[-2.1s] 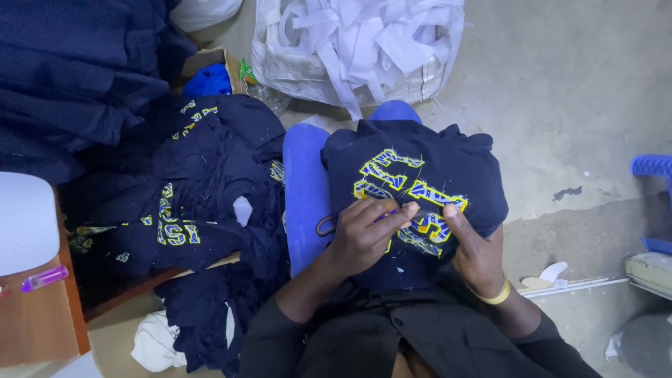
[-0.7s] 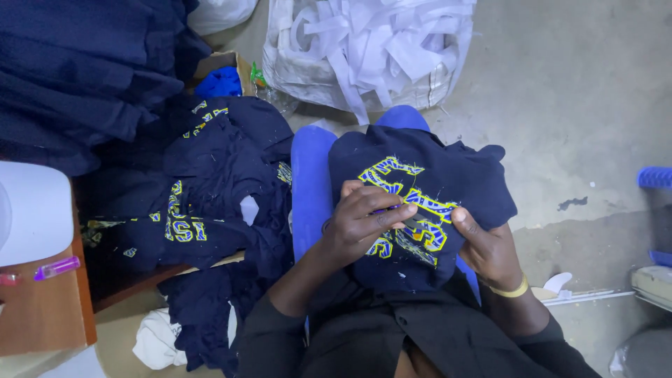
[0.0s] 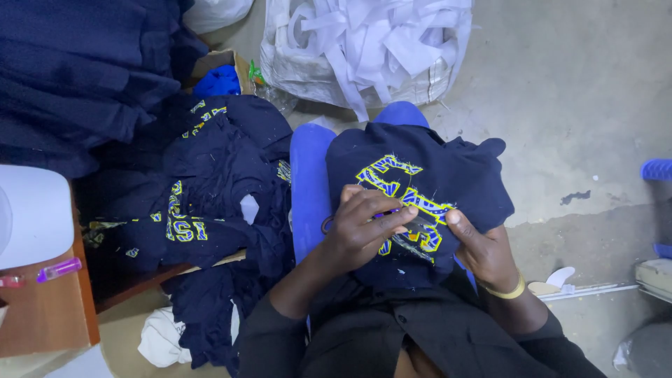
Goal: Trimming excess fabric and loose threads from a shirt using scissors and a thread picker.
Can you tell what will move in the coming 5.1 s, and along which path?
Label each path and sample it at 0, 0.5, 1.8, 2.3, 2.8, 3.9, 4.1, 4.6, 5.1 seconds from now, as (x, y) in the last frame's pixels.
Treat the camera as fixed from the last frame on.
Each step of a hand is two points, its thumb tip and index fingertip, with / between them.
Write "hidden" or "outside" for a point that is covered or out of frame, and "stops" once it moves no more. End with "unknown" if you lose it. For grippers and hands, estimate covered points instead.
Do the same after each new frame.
left hand: (407, 226)/(416, 211) (410, 223)/(420, 215) (409, 226)/(418, 213) (412, 231)/(426, 225) (412, 223)/(430, 223) (401, 220)/(399, 198) (404, 220)/(403, 200) (400, 218)/(404, 203) (402, 220)/(406, 206)
right hand: (460, 209)/(446, 193) (460, 212)/(447, 193) (460, 210)/(446, 186) (452, 216)/(440, 197) (451, 206)/(438, 192) (443, 225)/(443, 200) (450, 228)/(449, 203) (441, 235)/(441, 206) (443, 242)/(442, 218)

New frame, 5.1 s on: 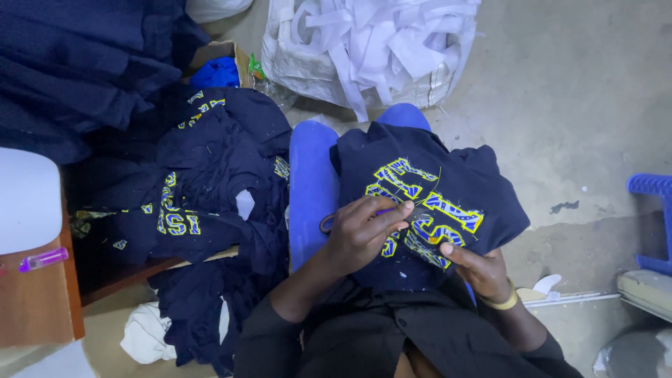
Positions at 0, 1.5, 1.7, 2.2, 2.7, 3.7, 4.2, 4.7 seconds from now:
purple-handled thread snips: (405, 213) (415, 230) (416, 226) (415, 225) (402, 208) (406, 210) (406, 204) (406, 201)
left hand: (407, 220)/(414, 206) (423, 237)/(416, 214) (423, 233)/(416, 212) (420, 232)/(417, 215) (403, 216)/(410, 201) (406, 219)/(416, 204) (408, 217)/(416, 198) (407, 211)/(415, 194)
right hand: (445, 243)/(445, 220) (442, 234)/(455, 210) (438, 235)/(452, 209) (436, 231)/(450, 204) (435, 237)/(445, 211) (474, 216)/(454, 210) (455, 239)/(447, 225) (458, 239)/(448, 223)

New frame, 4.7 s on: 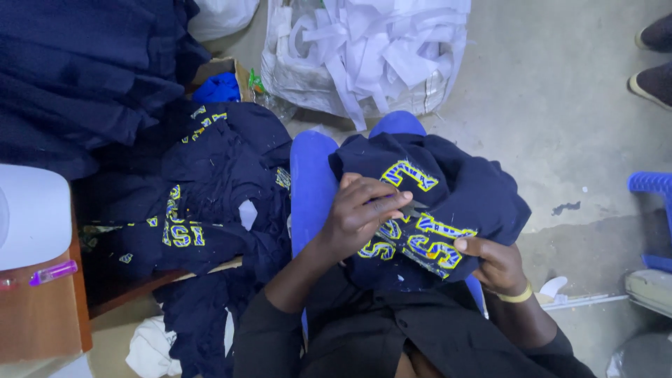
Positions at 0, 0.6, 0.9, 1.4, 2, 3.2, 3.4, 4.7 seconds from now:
purple-handled thread snips: (401, 204) (405, 214) (404, 210) (404, 210) (404, 212) (413, 229) stops
left hand: (403, 213)/(409, 197) (406, 222)/(417, 210) (403, 219)/(414, 207) (404, 219)/(416, 207) (405, 219)/(417, 207) (418, 241)/(421, 219) (415, 241)/(419, 218) (422, 239)/(413, 217)
right hand: (454, 240)/(443, 224) (457, 239)/(445, 225) (459, 242)/(447, 228) (460, 243)/(449, 228) (466, 242)/(455, 225) (462, 246)/(454, 228) (460, 246)/(453, 229) (439, 250)/(434, 233)

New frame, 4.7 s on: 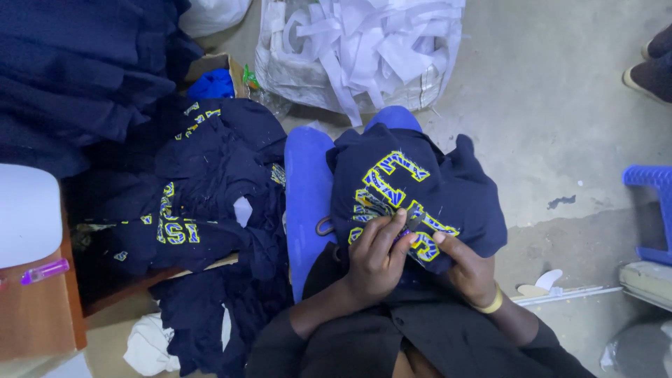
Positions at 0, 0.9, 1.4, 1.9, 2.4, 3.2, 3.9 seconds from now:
purple-handled thread snips: (406, 228) (401, 221) (405, 213) (406, 207) (419, 212) (414, 215) (411, 217)
left hand: (415, 232)/(406, 210) (407, 225)/(407, 208) (404, 218)/(416, 204) (406, 217)/(414, 196) (420, 218)/(436, 203) (415, 220)/(430, 208) (415, 221)/(428, 211)
right hand: (433, 243)/(427, 227) (425, 238)/(423, 222) (429, 229)/(429, 214) (476, 210)/(458, 193) (476, 219)/(460, 198) (464, 218)/(453, 197) (456, 226)/(447, 202)

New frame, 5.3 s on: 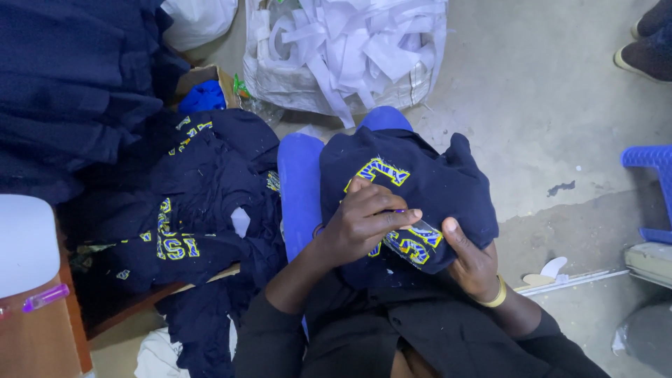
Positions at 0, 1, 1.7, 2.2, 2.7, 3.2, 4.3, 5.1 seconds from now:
navy shirt with yellow and blue lettering: (405, 205) (410, 202) (410, 197) (411, 190) (415, 192) (416, 193) (413, 193) (407, 193)
purple-handled thread snips: (405, 218) (409, 230) (408, 224) (396, 209) (398, 203) (410, 212) (402, 218) (406, 228)
left hand: (411, 222)/(420, 214) (415, 239)/(418, 218) (412, 228)/(417, 215) (401, 215)/(402, 196) (402, 205)/(403, 187) (418, 219)/(422, 201) (407, 225)/(413, 207) (411, 235)/(414, 216)
right hand: (441, 241)/(435, 204) (432, 250)/(430, 201) (426, 260)/(422, 204) (446, 190)/(435, 185) (455, 184)/(439, 180) (450, 186)/(441, 183) (460, 180)/(442, 186) (469, 173)/(449, 182)

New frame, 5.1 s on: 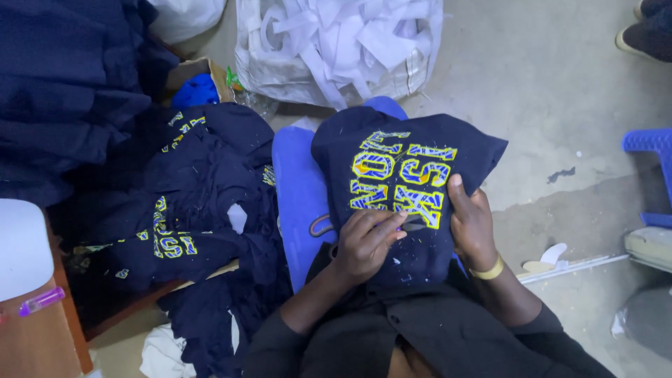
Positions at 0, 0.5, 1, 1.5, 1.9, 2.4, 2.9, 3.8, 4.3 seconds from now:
purple-handled thread snips: (399, 226) (405, 230) (405, 230) (410, 233) (407, 231) (381, 226) (380, 230) (331, 195) (371, 234)
left hand: (405, 232)/(407, 213) (409, 236)/(408, 216) (409, 235)/(412, 219) (414, 239)/(415, 223) (410, 235)/(409, 217) (388, 229)/(380, 209) (390, 227)/(380, 214) (336, 203)/(332, 186) (381, 239)/(374, 216)
right hand: (462, 168)/(443, 178) (462, 174)/(444, 179) (462, 172)/(441, 178) (461, 176)/(443, 181) (450, 171)/(435, 173) (427, 208)/(425, 191) (437, 213)/(435, 197) (441, 178)/(432, 179) (424, 214)/(408, 206)

